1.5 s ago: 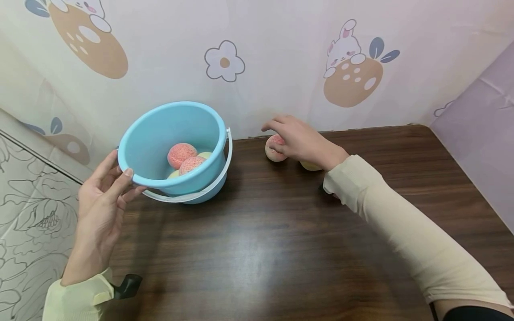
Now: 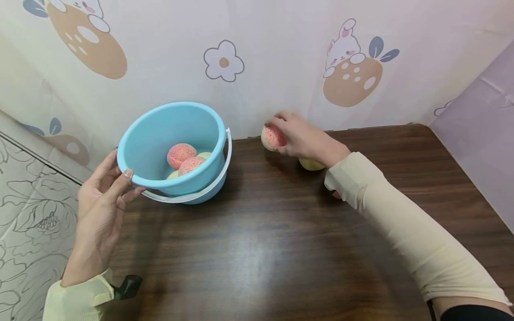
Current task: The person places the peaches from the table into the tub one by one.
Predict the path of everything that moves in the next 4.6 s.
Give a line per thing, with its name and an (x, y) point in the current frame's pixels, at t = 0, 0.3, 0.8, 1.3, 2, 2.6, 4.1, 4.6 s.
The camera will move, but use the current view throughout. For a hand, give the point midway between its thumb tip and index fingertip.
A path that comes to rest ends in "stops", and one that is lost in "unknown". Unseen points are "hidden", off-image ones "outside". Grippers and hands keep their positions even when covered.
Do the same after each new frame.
speckled pink and cream peach: (273, 137) (264, 121) (240, 104) (208, 99) (189, 128) (192, 141) stops
right hand: (279, 138) (270, 122) (244, 104) (211, 100) (193, 130) (200, 133) (276, 143) (313, 148)

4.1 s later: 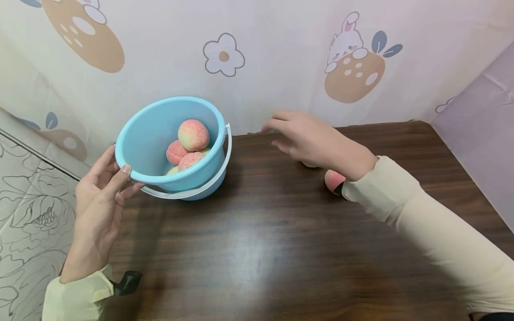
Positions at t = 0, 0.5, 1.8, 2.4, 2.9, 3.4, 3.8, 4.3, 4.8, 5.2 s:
yellow peach with red blush: (312, 160) (312, 160) (297, 133) (261, 106) (218, 96) (185, 117) (175, 131) (175, 139) (170, 142) (163, 154)
right hand: (277, 139) (314, 145) (304, 133) (267, 106) (222, 97) (188, 117) (179, 129) (184, 137) (175, 143) (188, 147)

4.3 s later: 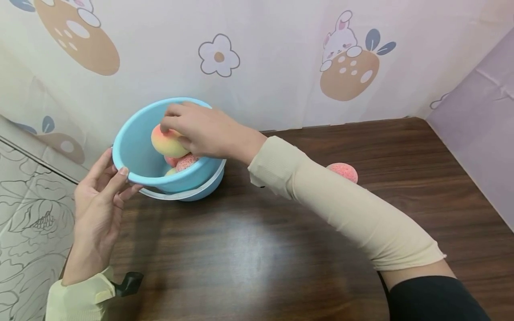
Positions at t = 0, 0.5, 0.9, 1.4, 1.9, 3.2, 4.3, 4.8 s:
yellow peach with red blush: (171, 140) (172, 143) (160, 155) stops
deep pink peach: (341, 176) (341, 176) (341, 176) (341, 176) (341, 176) (341, 176) (336, 177) (319, 166)
right hand: (180, 138) (172, 144) (184, 148) (195, 149) (226, 152) (346, 175) (340, 177) (322, 165)

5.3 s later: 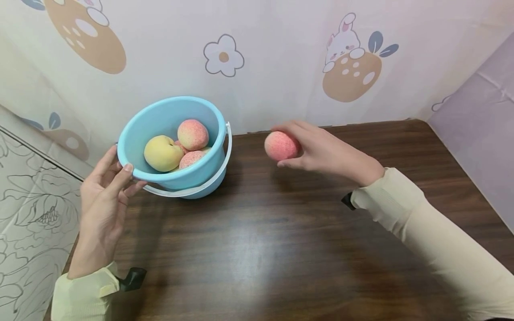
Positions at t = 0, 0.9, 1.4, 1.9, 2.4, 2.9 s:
light blue plastic bucket: (173, 147) (174, 147) (174, 147) (174, 147) (175, 147) (198, 145)
deep pink peach: (282, 146) (193, 123) (193, 137) (199, 134) stops
left hand: (132, 155) (133, 156) (132, 156) (133, 155) (135, 155) (157, 146)
right hand: (283, 150) (192, 128) (194, 142) (196, 129) (217, 111) (243, 111)

